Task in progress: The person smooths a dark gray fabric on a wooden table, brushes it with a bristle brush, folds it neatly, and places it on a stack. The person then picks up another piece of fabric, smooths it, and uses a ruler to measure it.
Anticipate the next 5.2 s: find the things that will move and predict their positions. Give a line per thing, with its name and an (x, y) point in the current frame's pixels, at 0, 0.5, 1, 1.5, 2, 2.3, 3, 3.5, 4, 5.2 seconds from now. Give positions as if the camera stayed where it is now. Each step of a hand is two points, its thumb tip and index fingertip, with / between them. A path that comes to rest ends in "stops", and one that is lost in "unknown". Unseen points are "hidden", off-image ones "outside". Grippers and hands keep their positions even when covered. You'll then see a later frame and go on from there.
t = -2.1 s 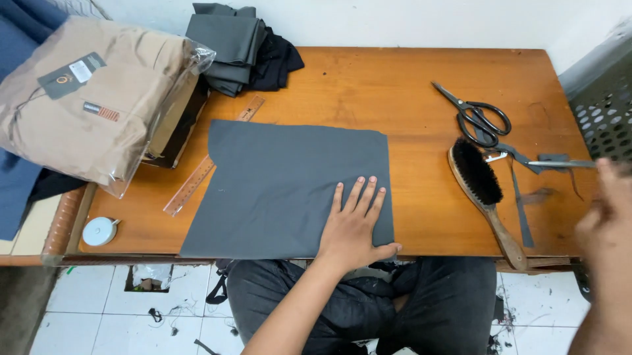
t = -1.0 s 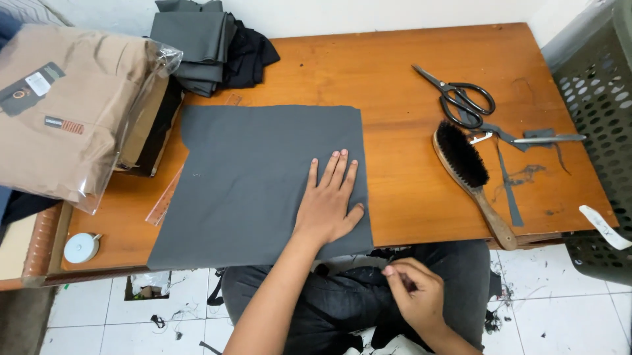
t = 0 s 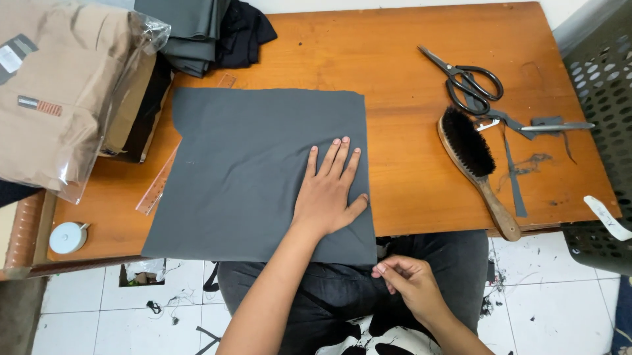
dark gray fabric piece: (265, 176) (266, 173) (265, 177) (265, 172) (265, 175) (265, 173) (272, 175) (293, 175) (330, 185) (290, 171)
left hand: (366, 195)/(358, 149) (365, 200)/(358, 149) (371, 217)/(368, 162) (380, 250)/(363, 155) (376, 253)/(355, 157) (377, 256)/(359, 161) (238, 234)/(214, 208) (267, 267)/(252, 251) (235, 229)/(230, 224) (264, 161)/(265, 119)
right hand: (380, 266)/(373, 272) (368, 247)/(364, 254) (394, 245)/(395, 232) (379, 227)/(379, 197) (359, 189)/(375, 149) (361, 166)/(395, 130) (361, 138)/(366, 109) (396, 188)/(368, 165) (405, 226)/(406, 199) (379, 174)/(388, 137)

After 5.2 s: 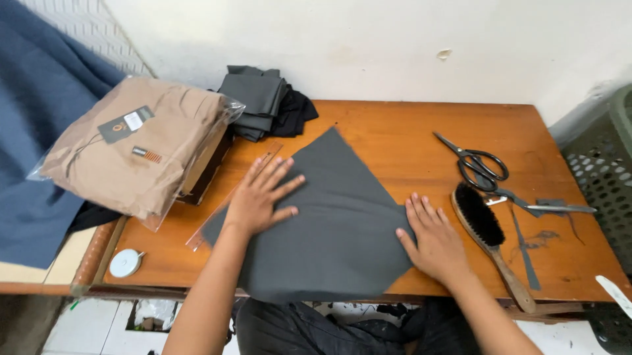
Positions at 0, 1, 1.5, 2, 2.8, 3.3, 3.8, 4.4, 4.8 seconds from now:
dark gray fabric piece: (318, 225) (347, 219) (347, 219) (347, 219) (347, 219) (347, 219) (347, 219) (335, 222) (333, 218)
clear plastic ruler: (233, 195) (233, 195) (233, 195) (233, 195) (233, 195) (222, 198) (309, 226) (408, 214) (402, 201)
left hand: (299, 213)/(304, 179) (207, 325)/(191, 309) unknown
right hand: (397, 234)/(405, 203) (449, 339)/(447, 303) outside outside (387, 317)/(388, 311) (402, 327)/(408, 330) outside (402, 286)/(402, 250) (400, 272)/(394, 244)

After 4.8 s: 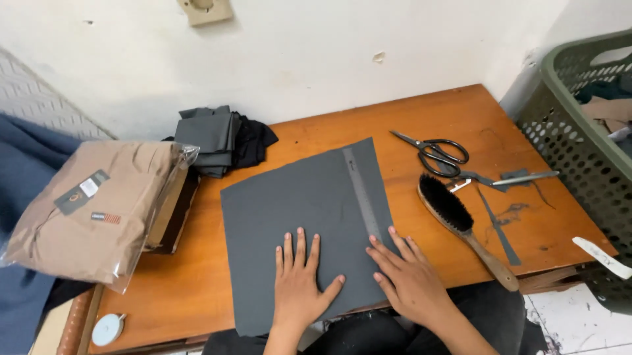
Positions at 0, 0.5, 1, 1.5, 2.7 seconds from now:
dark gray fabric piece: (308, 235) (319, 239) (318, 242) (318, 247) (312, 243)
clear plastic ruler: (364, 205) (371, 222) (371, 235) (385, 240) (380, 259)
left hand: (343, 275)/(317, 234) (332, 280)/(312, 240) (330, 285)/(311, 244) (311, 306)/(308, 258) (251, 232)/(258, 198)
right hand: (373, 276)/(365, 248) (395, 304)/(382, 276) (375, 275)/(371, 256) (401, 280)/(387, 259) (379, 287)/(374, 264)

